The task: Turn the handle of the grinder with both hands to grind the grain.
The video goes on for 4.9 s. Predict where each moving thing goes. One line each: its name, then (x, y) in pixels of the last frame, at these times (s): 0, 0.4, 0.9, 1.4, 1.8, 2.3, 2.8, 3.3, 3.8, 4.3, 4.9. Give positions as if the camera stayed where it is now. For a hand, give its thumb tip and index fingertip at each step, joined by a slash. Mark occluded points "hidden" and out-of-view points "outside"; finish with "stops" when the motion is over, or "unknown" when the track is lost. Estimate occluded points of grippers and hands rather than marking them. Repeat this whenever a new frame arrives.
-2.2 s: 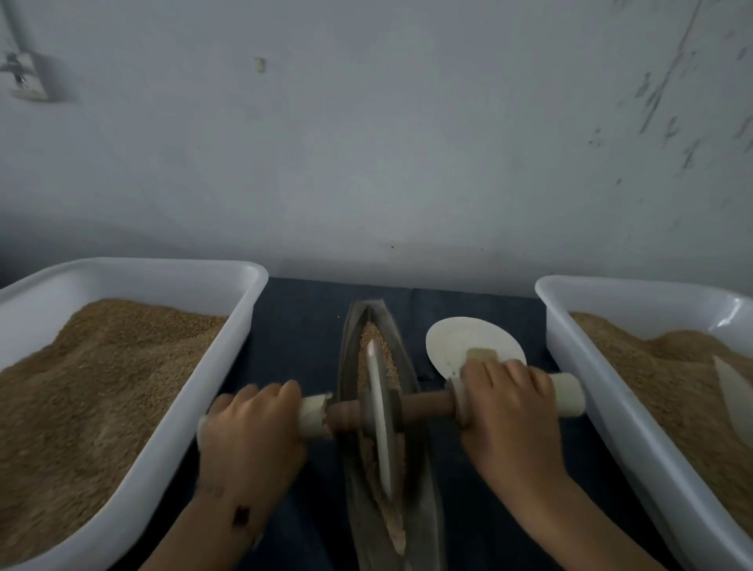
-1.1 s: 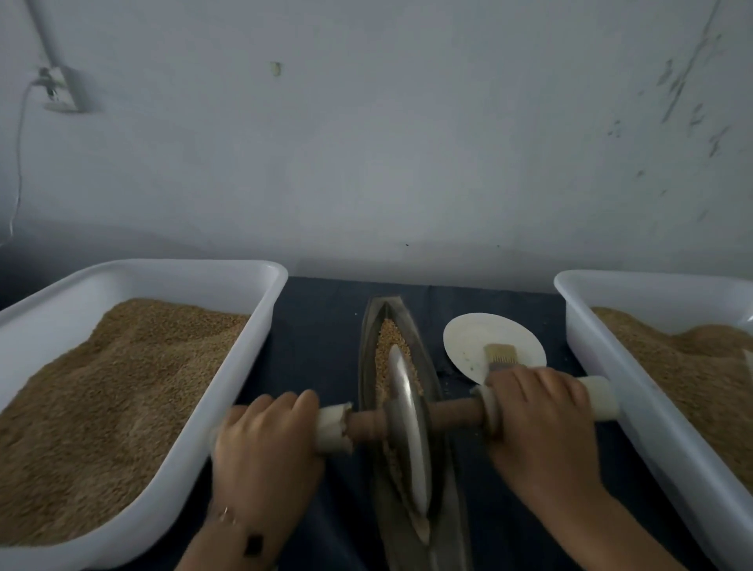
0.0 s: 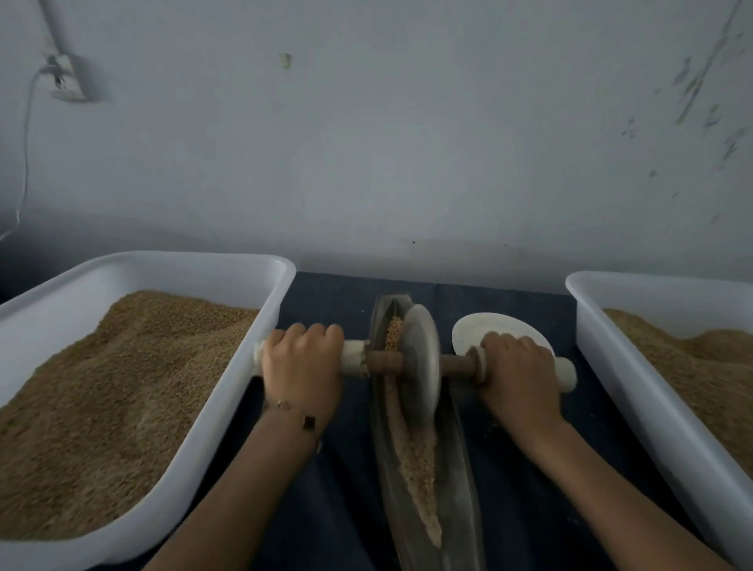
metal grinding wheel with wooden handles: (419, 365) (419, 383) (413, 372) (422, 419) (416, 370) (417, 376) (415, 372) (426, 417) (409, 340) (425, 444) (411, 329)
left hand: (328, 366)/(331, 360) (319, 409)/(321, 397) (309, 392)/(315, 386) (300, 436)/(303, 434) (325, 373)/(326, 368) (329, 371)/(326, 371) (318, 373)/(319, 372) (303, 419)/(303, 425) (320, 343)/(324, 339) (296, 459)/(287, 465) (333, 357)/(322, 358)
right hand: (480, 363)/(487, 365) (493, 401)/(491, 385) (498, 375)/(497, 369) (512, 422)/(516, 395) (486, 369)/(495, 367) (505, 398)/(501, 377) (500, 380)/(500, 368) (544, 435)/(536, 401) (482, 342)/(485, 331) (549, 439)/(550, 412) (489, 350)/(478, 345)

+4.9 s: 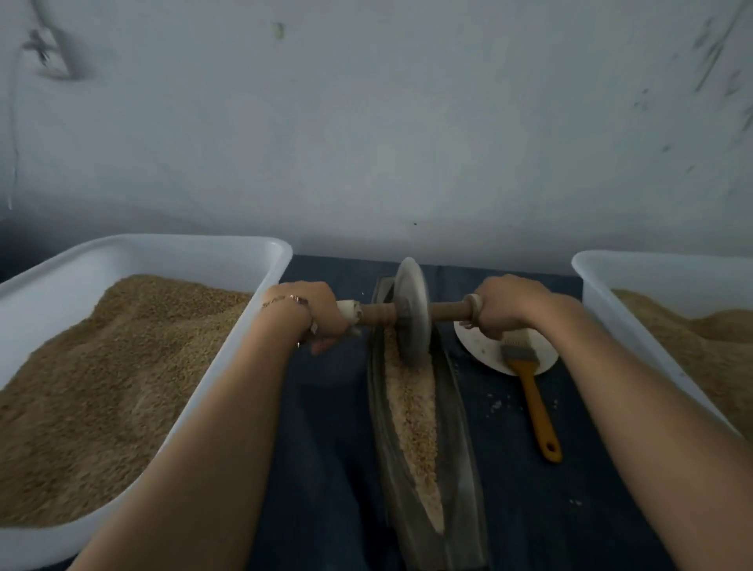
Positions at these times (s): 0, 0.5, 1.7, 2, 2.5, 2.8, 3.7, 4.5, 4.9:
metal grinding wheel with wooden handles: (411, 312) (409, 371) (417, 373) (419, 334) (424, 379) (406, 347) (427, 369) (413, 373) (424, 395)
left hand: (331, 341)/(318, 342) (313, 379)/(304, 388) (335, 387)/(317, 383) (351, 326)/(333, 327) (332, 381)/(322, 374) (336, 357)/(320, 363) (338, 372)/(323, 371) (319, 402)/(313, 397) (321, 413)/(315, 397)
right hand: (491, 333)/(481, 328) (502, 353)/(508, 354) (496, 365)/(497, 362) (485, 335)/(484, 342) (507, 393)/(506, 376) (482, 334)/(490, 331) (505, 368)/(510, 366) (500, 366)/(507, 360) (511, 408)/(521, 388)

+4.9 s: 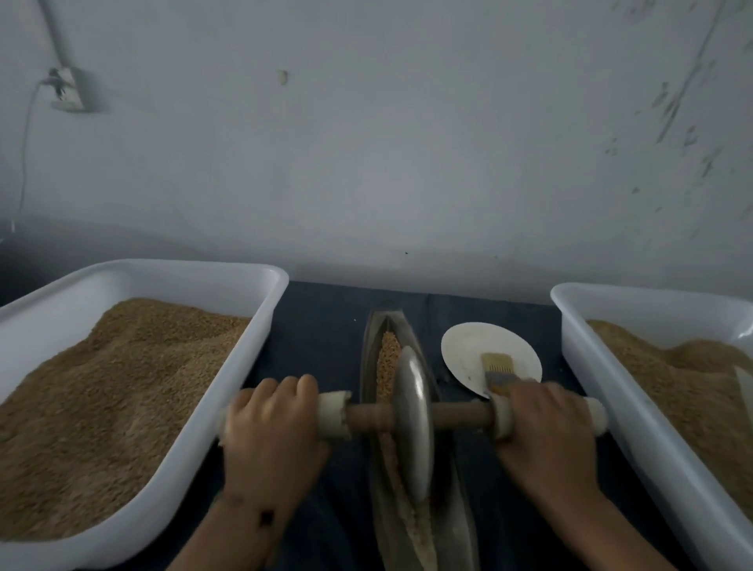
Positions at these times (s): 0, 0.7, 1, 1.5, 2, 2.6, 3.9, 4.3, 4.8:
metal grinding wheel with wooden handles: (412, 417) (414, 434) (403, 356) (407, 438) (392, 375) (403, 360) (415, 441) (398, 377) (381, 351)
left hand: (314, 434)/(309, 417) (308, 434)/(298, 438) (325, 350)/(322, 344) (284, 473)/(289, 462) (302, 393)/(302, 388) (330, 352)/(319, 349) (320, 421)/(291, 458) (308, 422)/(304, 412) (300, 389)/(300, 400)
right hand: (495, 430)/(503, 411) (501, 435)/(504, 404) (463, 356)/(471, 354) (517, 449)/(507, 408) (491, 377)/(481, 355) (476, 362)/(472, 361) (531, 474)/(529, 421) (468, 358)/(471, 350) (518, 387)/(556, 359)

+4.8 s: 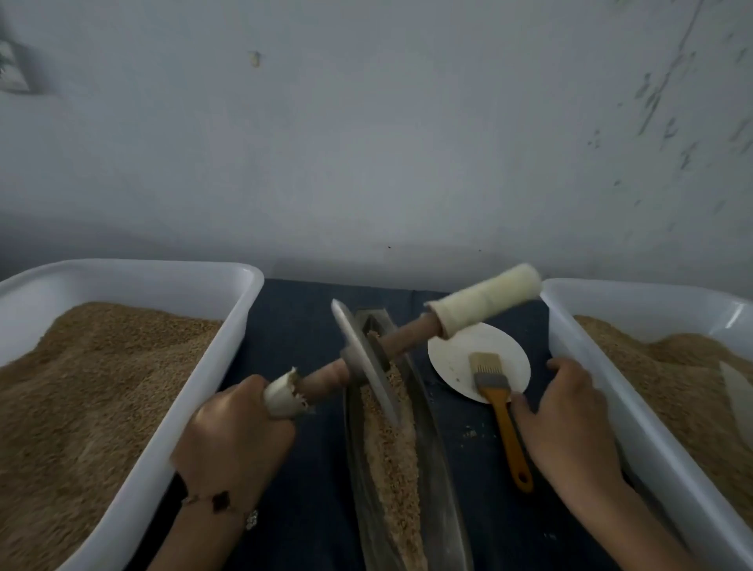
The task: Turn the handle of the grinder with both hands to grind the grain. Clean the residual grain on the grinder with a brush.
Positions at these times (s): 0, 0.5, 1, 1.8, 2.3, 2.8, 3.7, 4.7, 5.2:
metal grinding wheel with wooden handles: (366, 359) (372, 365) (394, 397) (402, 427) (399, 430) (399, 431) (400, 429) (397, 408) (393, 402)
orange-handled brush: (501, 413) (503, 392) (584, 308) (393, 311) (397, 319) (393, 330) (391, 351) (469, 563) (434, 539)
left hand: (279, 404)/(278, 417) (286, 401)/(276, 425) (287, 445)/(282, 446) (284, 453)/(284, 452) (286, 449)/(286, 447) (285, 450)/(285, 449) (279, 456)/(281, 449) (270, 425)/(277, 429) (278, 424)/(277, 429)
right hand: (509, 392)/(548, 362) (509, 412)/(516, 419) (607, 296)/(644, 319) (408, 296)/(410, 300) (410, 299)/(408, 302) (405, 316)/(401, 320) (396, 333)/(397, 338) outside/(478, 533) (459, 511)/(407, 487)

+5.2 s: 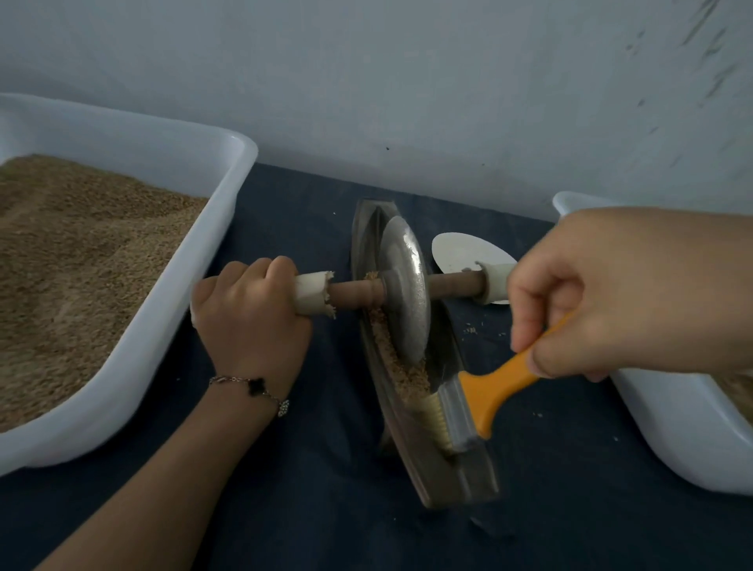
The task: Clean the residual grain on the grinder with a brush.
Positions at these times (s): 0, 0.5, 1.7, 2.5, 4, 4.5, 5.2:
metal grinding wheel with wooden handles: (405, 288) (401, 280) (401, 281) (404, 279) (402, 199) (399, 203) (396, 243)
orange-handled brush: (506, 380) (501, 320) (479, 330) (544, 243) (409, 227) (559, 213) (543, 240)
left hand: (280, 301)/(282, 304) (275, 295)/(281, 299) (275, 296)/(280, 299) (286, 285)/(289, 292) (306, 249)/(297, 250) (300, 251)/(293, 250) (291, 273)/(287, 281)
right hand: (527, 359)/(465, 338) (519, 314)/(495, 309) (480, 298)/(496, 297) (557, 243)/(518, 226) (446, 241)/(436, 246) (595, 223)/(579, 227) (587, 223)/(598, 193)

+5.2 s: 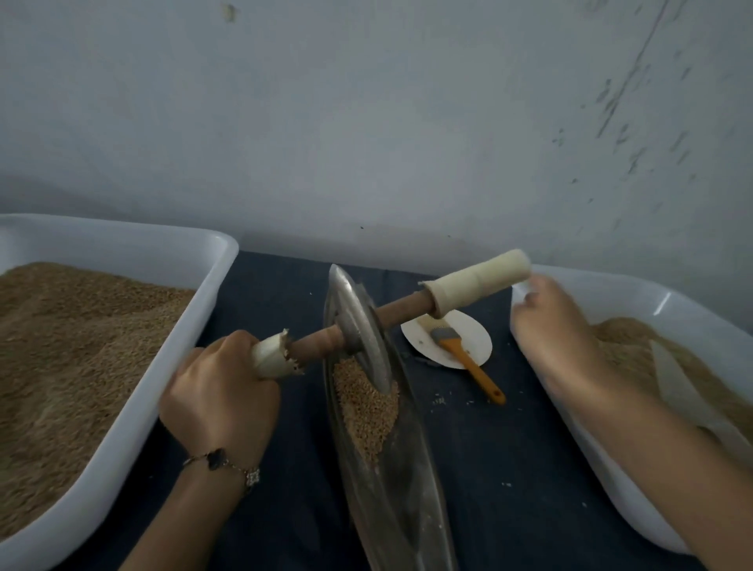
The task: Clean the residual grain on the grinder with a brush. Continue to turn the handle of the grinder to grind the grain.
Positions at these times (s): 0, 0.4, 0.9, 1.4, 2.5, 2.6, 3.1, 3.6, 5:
metal grinding wheel with wooden handles: (359, 327) (375, 361) (362, 350) (374, 416) (361, 380) (362, 347) (394, 445) (377, 357) (367, 356)
left hand: (264, 362)/(259, 372) (266, 383)/(270, 384) (273, 362)/(266, 366) (254, 417)/(253, 424) (271, 420)/(259, 415) (287, 354)/(265, 358) (245, 487)/(242, 479) (279, 377)/(271, 370) (283, 367)/(268, 368)
right hand: (522, 299)/(530, 272) (459, 362)/(447, 339) (408, 340)/(414, 337) (452, 405)/(455, 399) (421, 371)/(431, 361) (404, 340)/(415, 336) (477, 441)/(476, 431) (422, 356)/(432, 354) (426, 351)/(429, 351)

